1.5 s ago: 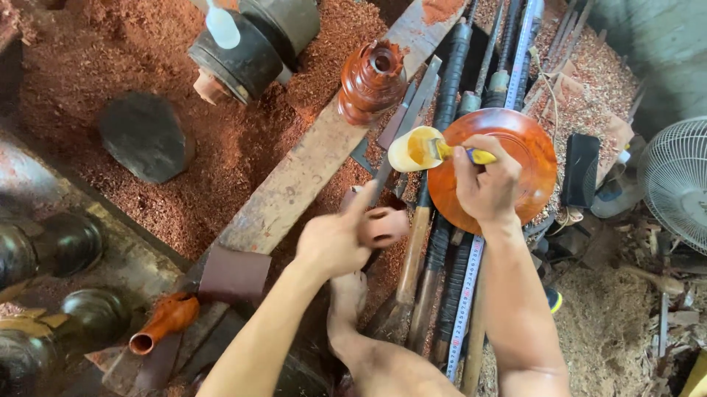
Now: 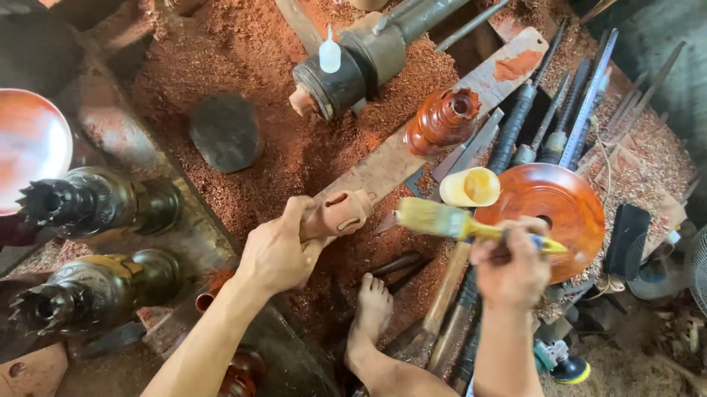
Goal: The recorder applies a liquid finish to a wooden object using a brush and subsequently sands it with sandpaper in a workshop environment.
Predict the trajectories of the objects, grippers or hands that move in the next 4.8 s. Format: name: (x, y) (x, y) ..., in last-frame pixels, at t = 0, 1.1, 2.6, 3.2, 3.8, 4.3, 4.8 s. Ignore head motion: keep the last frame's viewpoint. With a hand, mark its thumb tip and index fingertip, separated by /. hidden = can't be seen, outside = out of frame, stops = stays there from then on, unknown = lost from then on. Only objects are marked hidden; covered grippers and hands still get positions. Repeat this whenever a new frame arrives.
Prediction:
yellow-handled paintbrush: (475, 227) (433, 230) (420, 275) (452, 221) (441, 242) (439, 232) (466, 222)
carved wooden bulb piece with pale stem: (337, 214) (353, 214) (366, 202) (367, 219) (367, 218) (373, 233) (371, 242)
left hand: (323, 242)/(311, 202) (341, 246)/(325, 219) (352, 239)/(340, 223) (352, 250)/(338, 234) (335, 248)/(336, 234) (349, 271)/(356, 256) (338, 279)/(345, 267)
right hand: (524, 230)/(519, 230) (469, 237)/(466, 232) (427, 303)/(426, 299) (475, 227)/(473, 220) (466, 244)/(462, 238) (469, 229)/(463, 226) (490, 216)/(487, 216)

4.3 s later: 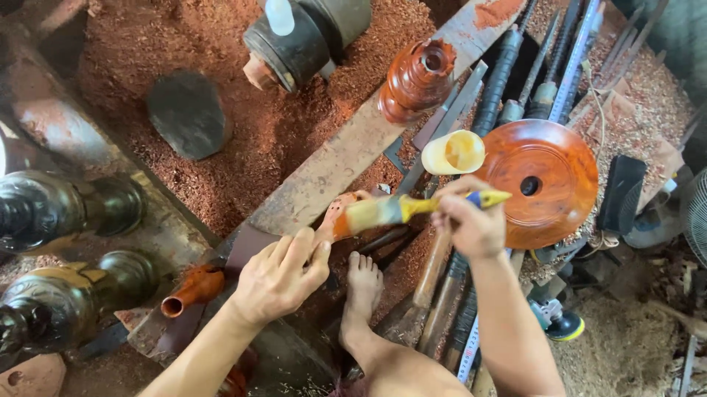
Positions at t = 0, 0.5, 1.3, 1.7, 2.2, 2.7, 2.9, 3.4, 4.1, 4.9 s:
yellow-handled paintbrush: (418, 206) (444, 194) (443, 226) (452, 221) (445, 230) (467, 216) (428, 239) (397, 271) (440, 236) (468, 276)
carved wooden bulb piece with pale stem: (340, 215) (339, 225) (329, 213) (330, 209) (347, 201) (355, 195) (360, 191) (351, 192) (353, 214) (334, 265)
left hand: (318, 258)/(323, 242) (307, 268)/(311, 255) (292, 247)/(292, 245) (282, 235)/(279, 228) (304, 235)/(310, 240) (319, 230)/(329, 233) (322, 227)/(338, 226) (317, 223)/(332, 227) (311, 229)/(325, 249) (285, 253)/(292, 267)
right hand: (449, 200)/(443, 198) (470, 185)/(466, 185) (463, 222)/(459, 223) (481, 222)/(475, 219) (472, 243)/(470, 236) (477, 228)/(475, 222) (447, 257)/(450, 249) (401, 297)/(401, 292) (454, 245)/(455, 243) (531, 275)/(524, 264)

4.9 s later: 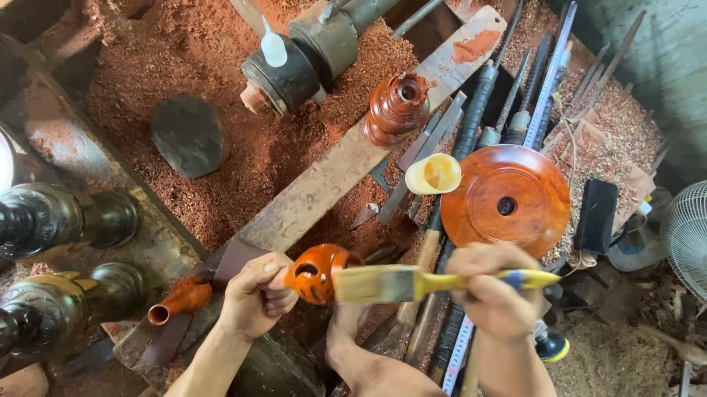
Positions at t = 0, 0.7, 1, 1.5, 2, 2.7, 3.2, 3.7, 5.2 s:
yellow-handled paintbrush: (440, 282) (438, 261) (458, 279) (443, 255) (438, 233) (496, 316) (480, 266) (371, 252) (410, 278)
carved wooden bulb piece with pale stem: (318, 275) (319, 284) (321, 265) (336, 260) (344, 261) (298, 284) (319, 262) (320, 205) (333, 248)
left hand: (271, 262)/(277, 276) (272, 267)/(285, 281) (262, 263)/(278, 271) (287, 284)/(283, 253) (291, 292)/(295, 275) (249, 277)/(269, 257) (266, 262)/(284, 262) (286, 242)/(290, 248) (295, 292)/(284, 288)
right hand: (496, 281)/(490, 271) (486, 257)/(475, 253) (505, 284)/(501, 272) (451, 245)/(451, 248) (461, 197)/(453, 225) (559, 323)/(549, 301) (511, 282)/(512, 264) (375, 271)/(377, 256) (436, 286)/(432, 276)

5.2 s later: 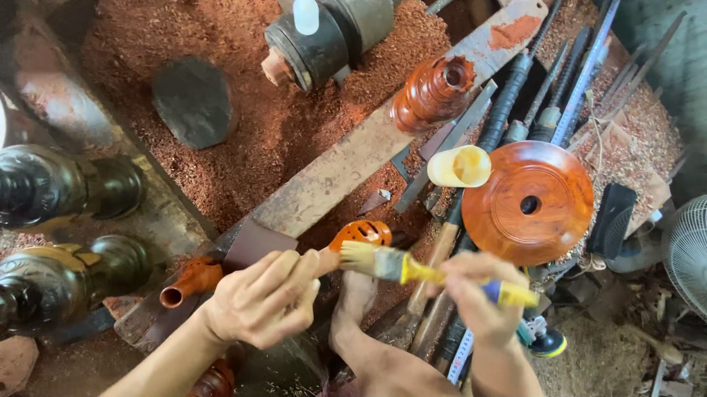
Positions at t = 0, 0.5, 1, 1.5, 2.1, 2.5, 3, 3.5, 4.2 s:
yellow-handled paintbrush: (431, 275) (457, 236) (464, 217) (474, 216) (473, 228) (552, 205) (535, 186) (513, 169) (506, 170)
carved wooden bulb piece with pale stem: (356, 240) (347, 262) (353, 232) (356, 171) (367, 186) (354, 173) (375, 138) (387, 131) (382, 128)
left hand: (312, 285)/(303, 281) (306, 301)/(287, 307) (274, 238)/(266, 235) (340, 226)/(347, 217) (341, 240)/(362, 243) (361, 232)/(368, 221) (377, 150)/(375, 139) (384, 149)/(375, 135) (282, 196)/(258, 142)
right hand: (459, 285)/(454, 274) (475, 234)/(468, 235) (494, 213)/(488, 211) (495, 225)/(492, 218) (480, 263)/(483, 268) (568, 220)/(580, 214) (542, 189)/(547, 187) (517, 166)/(519, 165) (517, 194)/(560, 180)

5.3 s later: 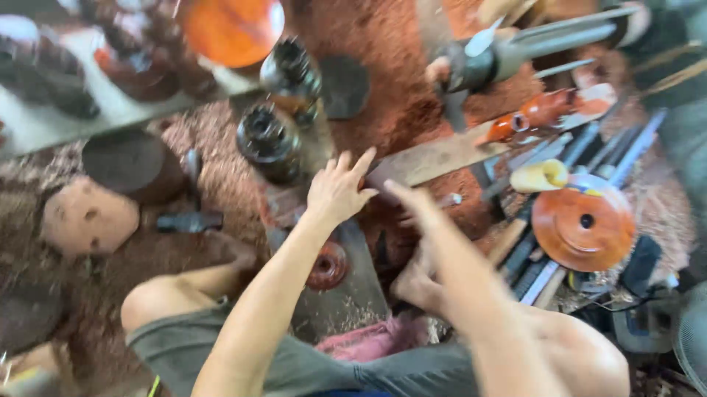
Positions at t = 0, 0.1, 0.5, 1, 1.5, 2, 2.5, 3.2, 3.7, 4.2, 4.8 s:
orange carved wooden bulb piece: hidden hidden (365, 210) (392, 259) (455, 245) (377, 286) (471, 276) (465, 268) (459, 266) (456, 257) (426, 247)
maroon sandpaper sheet: (382, 182) (383, 185) (422, 207) (442, 235) (418, 230) (427, 247) (438, 266) (458, 229) (452, 220) (441, 230) (408, 253)
left hand: (370, 192)/(364, 151) (361, 185)/(355, 164) (366, 262)/(365, 227) (403, 288)/(397, 261) (422, 277)/(417, 264) (311, 211)/(295, 199) (424, 284)/(416, 281) (448, 247)/(445, 233) (451, 236)/(444, 235) (436, 234)/(431, 228) (407, 238)/(398, 229)
right hand: (387, 186)/(398, 196) (383, 191)/(388, 192) (412, 223)/(410, 195) (425, 257)/(455, 214) (432, 257)/(441, 229) (376, 317)/(367, 279) (469, 300)/(479, 263) (472, 283)/(474, 243) (469, 280)/(468, 244) (466, 266)/(464, 232) (426, 261)/(432, 235)

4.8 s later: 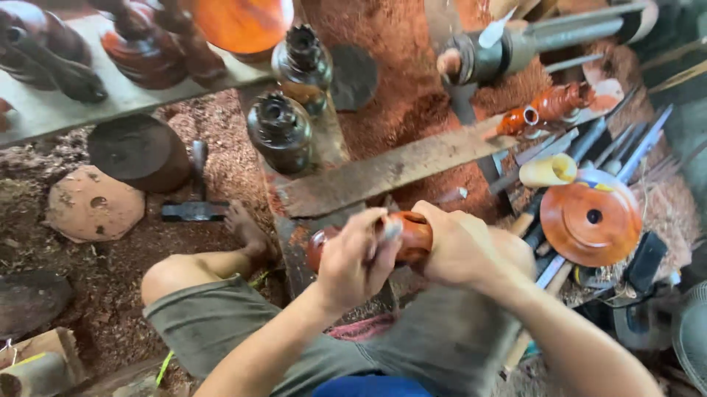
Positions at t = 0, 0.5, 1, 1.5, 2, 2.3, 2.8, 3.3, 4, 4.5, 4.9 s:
orange carved wooden bulb piece: (411, 237) (373, 202) (330, 174) (322, 193) (325, 186) (337, 188) (350, 190) (453, 212) (441, 203) (445, 196) (435, 198)
maroon sandpaper sheet: (386, 235) (318, 227) (272, 175) (273, 158) (287, 152) (304, 183) (330, 204) (434, 208) (409, 162) (407, 197) (401, 172)
left hand: (390, 225)/(380, 216) (323, 211)/(315, 197) (278, 149)/(266, 155) (285, 161)/(284, 171) (301, 156)/(302, 165) (315, 182)/(300, 188) (327, 203)/(302, 206) (447, 203)/(420, 203) (420, 168)/(413, 171) (420, 196)/(407, 195) (413, 174)/(410, 171)
right hand: (410, 251)/(417, 225) (369, 222)/(376, 186) (322, 198)/(296, 138) (323, 215)/(308, 164) (338, 186)/(317, 148) (341, 197)/(323, 151) (346, 221)/(338, 191) (437, 233)/(444, 197) (455, 208)/(454, 171) (454, 207)/(466, 168) (455, 201)/(450, 164)

